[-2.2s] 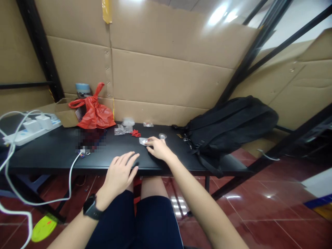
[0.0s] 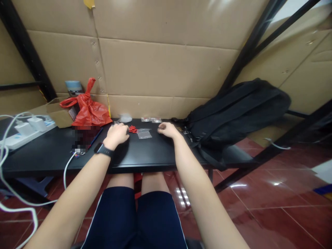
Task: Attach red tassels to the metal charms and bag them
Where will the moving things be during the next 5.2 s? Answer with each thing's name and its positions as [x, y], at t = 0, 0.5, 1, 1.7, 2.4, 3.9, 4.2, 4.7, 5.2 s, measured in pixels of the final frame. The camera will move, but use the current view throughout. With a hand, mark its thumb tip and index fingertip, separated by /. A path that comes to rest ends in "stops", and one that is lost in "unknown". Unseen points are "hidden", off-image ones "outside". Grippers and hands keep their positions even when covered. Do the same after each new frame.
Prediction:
round silver metal charm: hidden [154, 126] [151, 123] [142, 125] stops
small red tassel: hidden hidden [130, 124] [136, 126] hidden hidden hidden [141, 126] [141, 125]
left hand: [128, 135]/[129, 131] [135, 132]/[134, 133] [132, 125]/[131, 124] [139, 126]/[140, 128] [139, 125]/[140, 127] [139, 125]/[140, 125] [140, 124]/[142, 126] stops
right hand: [159, 132]/[159, 129] [153, 126]/[155, 122] [149, 125]/[150, 120] [141, 129]/[142, 122] [139, 130]/[141, 120] [140, 130]/[145, 123] [140, 130]/[145, 122] [144, 130]/[148, 121] [142, 131]/[147, 122]

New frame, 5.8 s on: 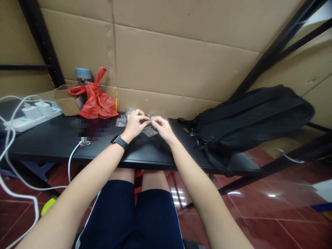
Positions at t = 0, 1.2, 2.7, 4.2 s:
round silver metal charm: [152, 120] [162, 125] [151, 119] [152, 119]
left hand: [150, 120]/[150, 120] [137, 127]/[139, 128] [147, 120]/[148, 121] [147, 120]/[147, 121]
right hand: [151, 122]/[151, 124] [165, 122]/[163, 124] [148, 124]/[151, 117] [149, 126]/[153, 118]

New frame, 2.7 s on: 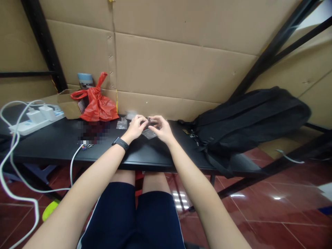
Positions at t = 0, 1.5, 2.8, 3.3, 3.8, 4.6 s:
round silver metal charm: [150, 121] [152, 122] [152, 124] [155, 123] [158, 128] [152, 123]
small red tassel: hidden [149, 122] hidden [153, 125] [157, 128] [152, 126]
left hand: [147, 122]/[148, 123] [147, 123]/[147, 123] [149, 123]/[149, 124] [154, 127]/[153, 126] [145, 120]/[146, 121] [149, 123]/[149, 124]
right hand: [148, 127]/[151, 120] [149, 128]/[153, 121] [152, 123]/[152, 127] [153, 123]/[154, 127] [156, 130]/[156, 128] [153, 122]/[154, 122]

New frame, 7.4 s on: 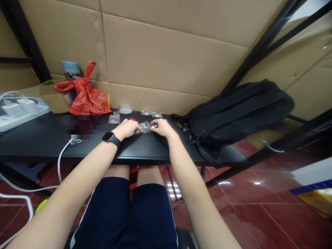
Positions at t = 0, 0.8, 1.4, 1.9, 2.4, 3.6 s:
round silver metal charm: [154, 126] [152, 129] [150, 128] [148, 130] [148, 128] [143, 126]
left hand: [134, 131]/[142, 133] [149, 135]/[151, 131] [148, 139]/[150, 134] [141, 134]/[142, 136] [134, 132]/[146, 133] [134, 130]/[139, 123]

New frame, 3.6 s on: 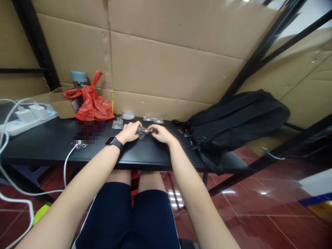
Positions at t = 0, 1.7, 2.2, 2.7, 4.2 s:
small clear plastic bag: [144, 132] [146, 130] [156, 124] [169, 126] hidden
round silver metal charm: [146, 131] [147, 130] [156, 125] [169, 127] hidden
left hand: [136, 135]/[142, 128] [143, 132]/[142, 135] [142, 132]/[141, 136] [142, 133]/[141, 136] [135, 133]/[136, 133]

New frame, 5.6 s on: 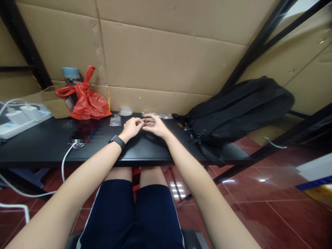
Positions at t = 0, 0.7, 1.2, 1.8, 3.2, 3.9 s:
round silver metal charm: [146, 122] [146, 123] [146, 124] [146, 126] [152, 134] [152, 134]
small red tassel: [143, 122] [144, 123] [144, 123] [144, 124] [148, 128] hidden
small clear plastic bag: hidden hidden hidden hidden [139, 117] [150, 127]
left hand: [143, 124]/[143, 125] [144, 123]/[144, 126] [143, 124]/[144, 126] [143, 124]/[144, 125] [134, 122]/[136, 121] [147, 136]/[153, 134]
right hand: [143, 130]/[144, 119] [144, 131]/[145, 120] [143, 127]/[145, 124] [144, 127]/[146, 128] unknown

